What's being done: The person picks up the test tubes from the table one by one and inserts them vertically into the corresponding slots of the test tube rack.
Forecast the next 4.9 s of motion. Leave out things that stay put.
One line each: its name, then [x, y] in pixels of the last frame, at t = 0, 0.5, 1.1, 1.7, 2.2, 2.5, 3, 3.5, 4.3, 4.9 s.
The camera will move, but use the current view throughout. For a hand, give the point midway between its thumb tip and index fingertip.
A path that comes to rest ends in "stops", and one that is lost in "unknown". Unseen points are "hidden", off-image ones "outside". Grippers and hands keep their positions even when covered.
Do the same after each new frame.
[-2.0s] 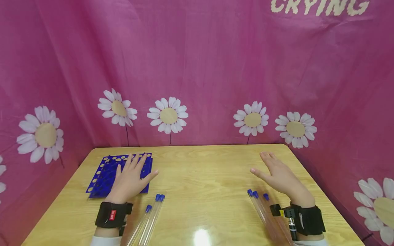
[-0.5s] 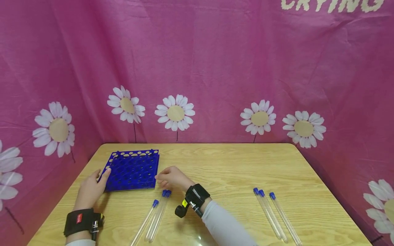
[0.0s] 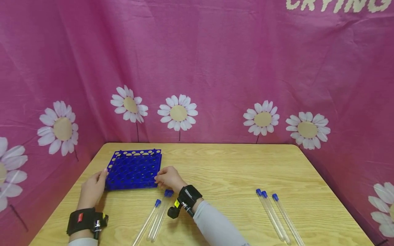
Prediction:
blue test tube rack: [134, 170] [135, 170] [151, 166] [181, 164] [208, 178] [218, 188] [218, 197] stops
clear test tube with blue cap: [146, 222] [146, 222] [146, 222] [146, 222] [146, 222] [146, 222] [146, 222] [146, 222] [146, 222] [155, 221]
left hand: [111, 168] [109, 167] [123, 162] [150, 159] [175, 171] [184, 184] [187, 193] [186, 194] [159, 205] [159, 209]
right hand: [159, 176] [162, 175] [180, 171] [212, 172] [240, 188] [251, 198] [252, 207] stops

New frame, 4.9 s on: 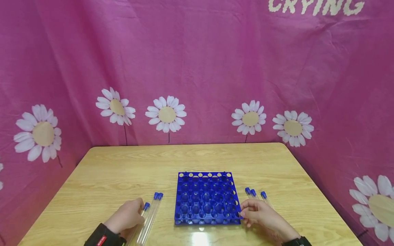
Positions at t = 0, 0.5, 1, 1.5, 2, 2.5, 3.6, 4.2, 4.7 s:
clear test tube with blue cap: [137, 225] [136, 210] [160, 176] [175, 181] [179, 183] stops
left hand: [148, 212] [149, 188] [162, 163] [177, 168] [181, 173] [182, 174] [159, 190] [153, 199] [154, 200]

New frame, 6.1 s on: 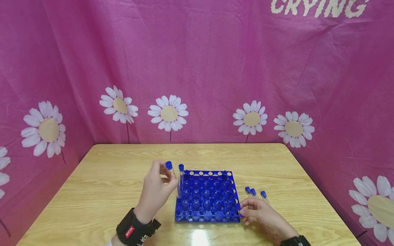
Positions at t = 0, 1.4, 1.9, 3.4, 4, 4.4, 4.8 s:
clear test tube with blue cap: [174, 180] [192, 180] stops
left hand: [175, 171] [195, 169] [194, 168] [179, 182] [161, 195] stops

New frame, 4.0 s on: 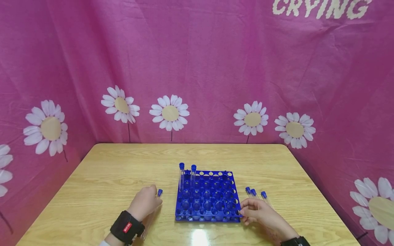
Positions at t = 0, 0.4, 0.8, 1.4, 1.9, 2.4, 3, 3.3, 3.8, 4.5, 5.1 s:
clear test tube with blue cap: [152, 215] [152, 214] [152, 214] [158, 206] [168, 198] [189, 185] [203, 177] stops
left hand: [162, 195] [161, 197] [162, 196] [168, 187] [175, 180] [191, 173] [205, 168] stops

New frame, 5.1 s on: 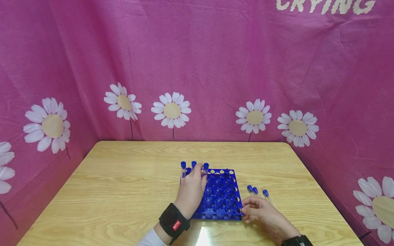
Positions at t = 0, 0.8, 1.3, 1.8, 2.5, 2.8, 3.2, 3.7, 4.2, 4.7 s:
clear test tube with blue cap: [270, 202] [270, 202] [270, 202] [270, 202] [270, 202] [270, 202] [270, 202] [270, 202] [276, 215] [267, 190]
left hand: [207, 168] [199, 162] [178, 151] [182, 166] [186, 173] stops
right hand: [243, 205] [242, 204] [241, 204] [241, 205] [241, 204] [246, 199] [266, 187] [270, 197] [272, 197] [268, 175]

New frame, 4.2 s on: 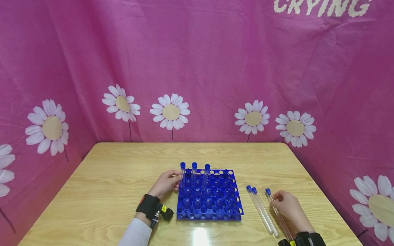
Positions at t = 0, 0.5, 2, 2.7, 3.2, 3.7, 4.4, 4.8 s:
clear test tube with blue cap: [280, 215] [270, 190] [215, 175] stops
right hand: [272, 197] [267, 175] [218, 167] [218, 171] [224, 166] [253, 159] [260, 188] [260, 191]

